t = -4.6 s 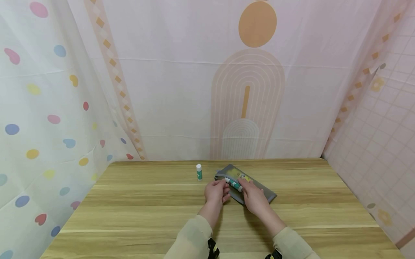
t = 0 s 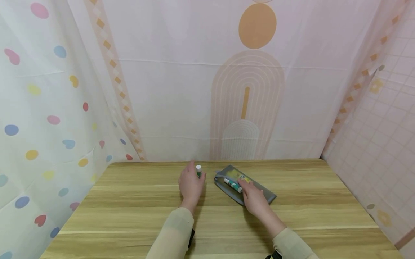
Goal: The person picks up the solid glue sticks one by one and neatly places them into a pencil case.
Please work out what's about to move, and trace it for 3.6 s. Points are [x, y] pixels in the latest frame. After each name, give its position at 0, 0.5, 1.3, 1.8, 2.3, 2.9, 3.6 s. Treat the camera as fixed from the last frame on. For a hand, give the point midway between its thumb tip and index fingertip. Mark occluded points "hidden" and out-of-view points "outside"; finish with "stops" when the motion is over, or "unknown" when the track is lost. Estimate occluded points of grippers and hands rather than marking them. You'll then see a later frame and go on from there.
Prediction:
green and white glue stick: [199, 172] [199, 172] [198, 172] [199, 172] [200, 173] [204, 178] [213, 181]
left hand: [190, 166] [190, 167] [191, 170] [191, 170] [191, 171] [193, 172] [201, 176]

